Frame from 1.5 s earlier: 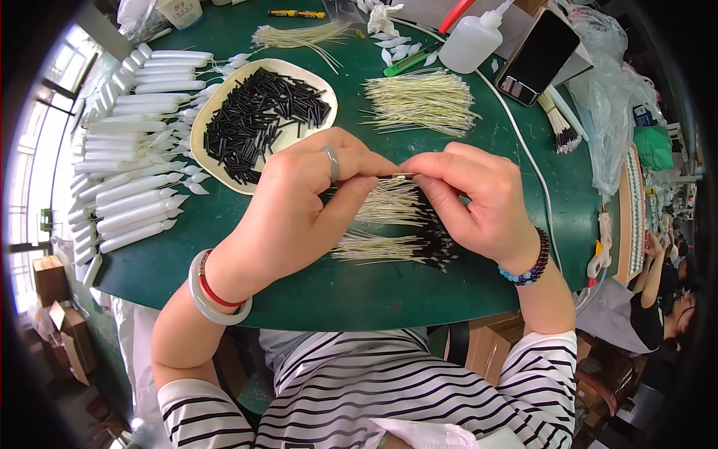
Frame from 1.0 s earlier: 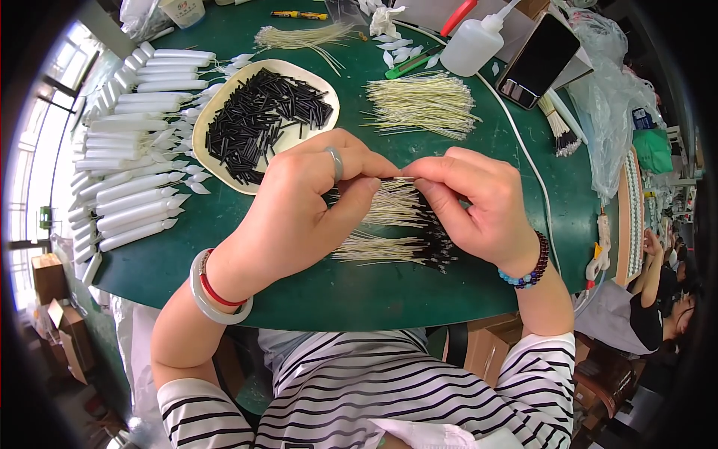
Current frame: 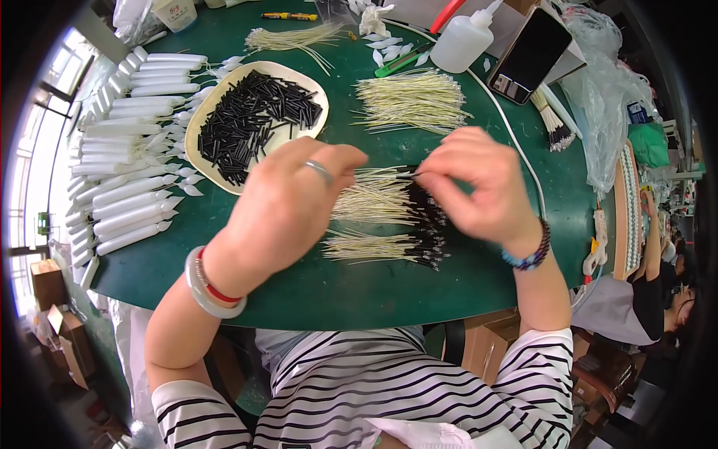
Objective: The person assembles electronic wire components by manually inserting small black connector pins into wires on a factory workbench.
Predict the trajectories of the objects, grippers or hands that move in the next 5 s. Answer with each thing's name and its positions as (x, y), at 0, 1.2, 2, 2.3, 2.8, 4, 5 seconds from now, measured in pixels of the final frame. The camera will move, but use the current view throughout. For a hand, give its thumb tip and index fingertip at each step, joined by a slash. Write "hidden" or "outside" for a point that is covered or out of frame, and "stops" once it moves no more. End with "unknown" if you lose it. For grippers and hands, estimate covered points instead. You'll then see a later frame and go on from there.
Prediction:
thin cream wire with LED tip: hidden (418, 119) (403, 140) (406, 141) (405, 138) (395, 180) hidden
small black sleeve: hidden hidden hidden hidden hidden (378, 186) (391, 194)
left hand: (350, 183)/(361, 170) (288, 130)/(292, 119) (290, 152)/(298, 141) (286, 158)/(297, 146) (286, 149)/(292, 139) (355, 190)/(369, 185) (366, 186)/(377, 170)
right hand: (422, 183)/(425, 181) (446, 128)/(447, 122) (426, 151)/(424, 144) (426, 149)/(431, 140) (422, 141)/(427, 138) (414, 187)/(413, 175) (397, 198)/(403, 189)

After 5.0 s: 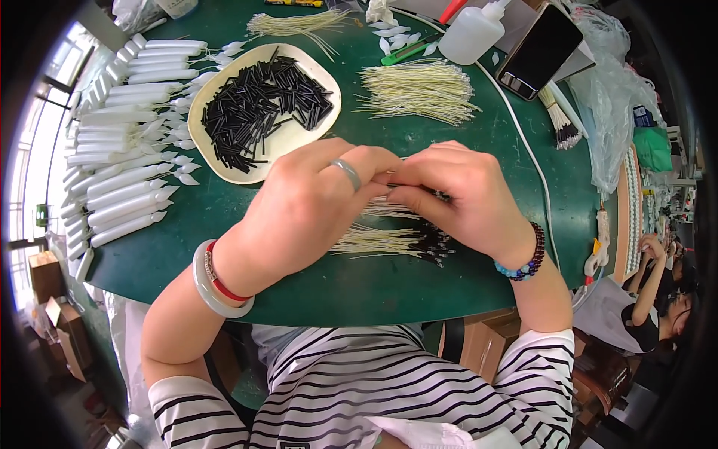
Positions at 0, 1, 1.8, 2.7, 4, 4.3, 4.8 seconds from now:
thin cream wire with LED tip: hidden hidden (411, 115) (401, 153) (387, 166) stops
small black sleeve: hidden hidden hidden hidden (375, 169) (396, 177) (408, 171)
left hand: (368, 177)/(380, 161) (356, 176)/(358, 170) (268, 129)/(266, 122) (366, 178)/(379, 171) (360, 175)/(376, 163) (371, 177)/(387, 159) (353, 171)/(362, 160)
right hand: (399, 190)/(405, 181) (430, 137)/(443, 119) (448, 126)/(447, 118) (422, 163)/(414, 144) (410, 182)/(402, 144) (403, 194)/(408, 178) (417, 179)/(426, 177)

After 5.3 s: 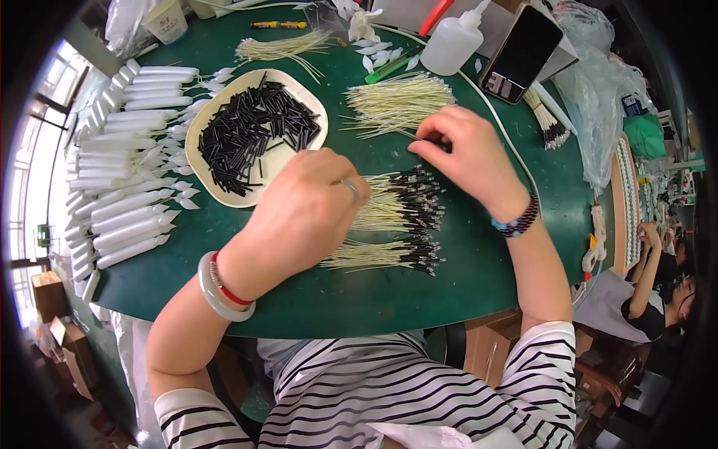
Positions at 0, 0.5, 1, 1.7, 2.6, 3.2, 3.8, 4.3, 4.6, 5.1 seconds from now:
thin cream wire with LED tip: (406, 134) (389, 143) (383, 168) (378, 175) (381, 184) (372, 177) hidden hidden hidden hidden
small black sleeve: hidden (282, 141) (356, 169) (367, 179) (404, 187) hidden hidden hidden hidden hidden
thin cream wire with LED tip: hidden hidden hidden hidden hidden hidden (405, 125) (394, 131) (383, 135) (389, 151)
left hand: (350, 198)/(352, 196) (271, 150)/(267, 145) (331, 177)/(341, 156) (346, 190)/(365, 179) (329, 190)/(341, 186) (326, 185)/(335, 181) (263, 153)/(268, 136) (276, 148)/(276, 142) (284, 149)/(286, 141) (335, 177)/(342, 166)
right hand: (414, 148)/(427, 140) (420, 150)/(418, 142) (411, 172)/(400, 164) (406, 179)/(399, 170) (411, 188)/(418, 185) (402, 198)/(405, 170) (430, 130)/(434, 123) (428, 145)/(432, 131) (423, 144)/(423, 134) (425, 153)/(425, 144)

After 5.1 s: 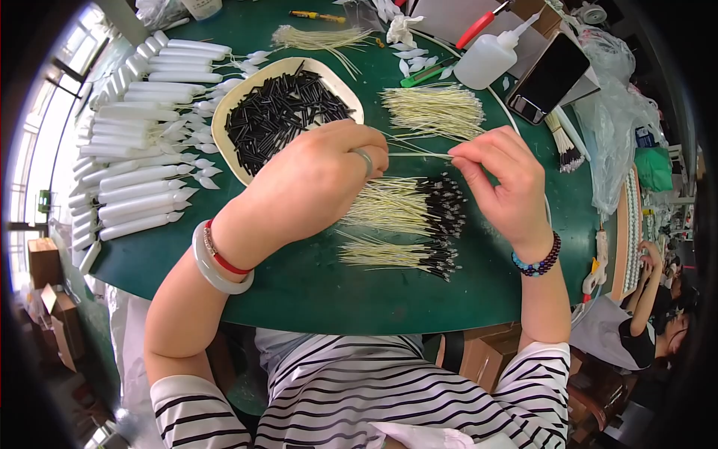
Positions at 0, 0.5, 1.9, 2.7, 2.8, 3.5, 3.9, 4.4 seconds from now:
thin cream wire with LED tip: (420, 155) (419, 177) hidden (405, 194) hidden hidden hidden hidden
small black sleeve: hidden (399, 179) (410, 196) hidden hidden hidden hidden hidden
thin cream wire with LED tip: (409, 146) (409, 146) (409, 146) (409, 146) (409, 146) (418, 158) (411, 165) (405, 177)
left hand: (365, 174)/(374, 164) (376, 187)/(387, 177) (399, 208)/(410, 183) (374, 194)/(377, 188) (372, 192)/(378, 186) (307, 134)/(309, 129) (306, 136)/(309, 131) (365, 177)/(388, 168)
right hand: (454, 162)/(456, 153) (436, 176)/(434, 170) (417, 207)/(421, 198) (424, 202)/(433, 192) (426, 191)/(432, 171) (437, 165)/(436, 160) (433, 172)/(432, 167) (434, 186)/(426, 175)

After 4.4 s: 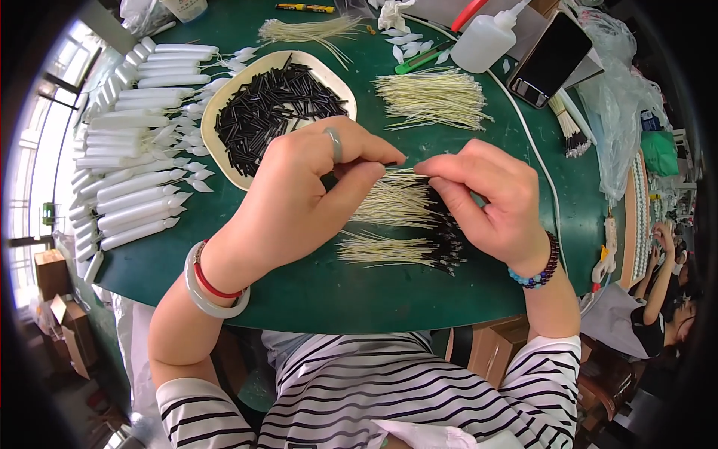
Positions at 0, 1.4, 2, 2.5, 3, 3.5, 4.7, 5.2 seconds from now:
small black sleeve: (389, 164) (414, 185) hidden hidden hidden hidden hidden hidden
thin cream wire with LED tip: hidden hidden hidden (430, 126) (435, 123) (423, 169) hidden (409, 185)
small black sleeve: hidden hidden hidden hidden hidden (393, 173) (412, 191) (427, 189)
left hand: (363, 171)/(387, 161) (392, 187)/(412, 166) (376, 186)/(384, 184) (299, 139)/(296, 132) (304, 120)/(302, 110) (370, 178)/(384, 169) (397, 193)/(416, 168) (372, 185)/(383, 177)
right hand: (436, 178)/(427, 166) (413, 203)/(419, 188) (448, 132)/(457, 126) (454, 140)/(458, 128) (464, 135)/(460, 121) (449, 167)/(440, 158) (423, 202)/(422, 187) (434, 194)/(442, 192)

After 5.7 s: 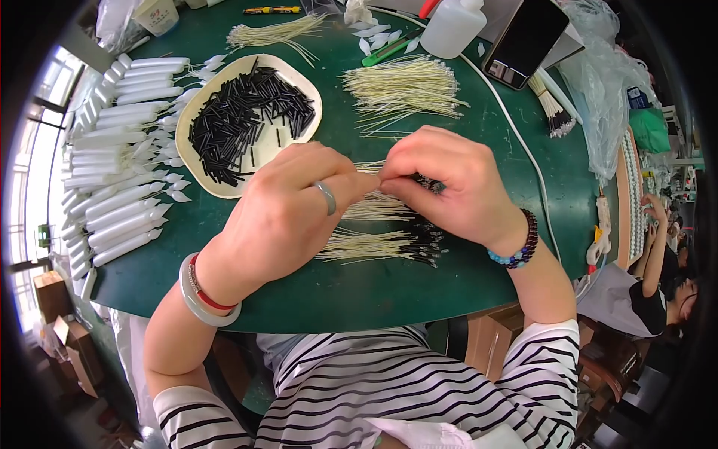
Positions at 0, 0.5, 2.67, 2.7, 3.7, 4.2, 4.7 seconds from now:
thin cream wire with LED tip: (387, 134) (387, 134) (383, 171) (383, 171) (389, 195) hidden hidden
small black sleeve: hidden hidden (369, 179) (369, 178) (419, 201) hidden hidden
bunch of black-sleeved wires: (378, 203) (378, 203) (378, 203) (378, 203) (378, 203) (397, 201) (380, 218)
left hand: (346, 194)/(368, 180) (347, 203)/(358, 197) (344, 187)/(361, 178) (345, 186)/(362, 179) (336, 194)/(348, 186) (370, 244)/(386, 196) (323, 174)/(330, 155)
right hand: (386, 190)/(391, 174) (417, 166)/(431, 167) (415, 177)/(406, 167) (415, 178)/(406, 166) (431, 195)/(433, 193) (422, 120)/(428, 117) (432, 119)/(433, 106)

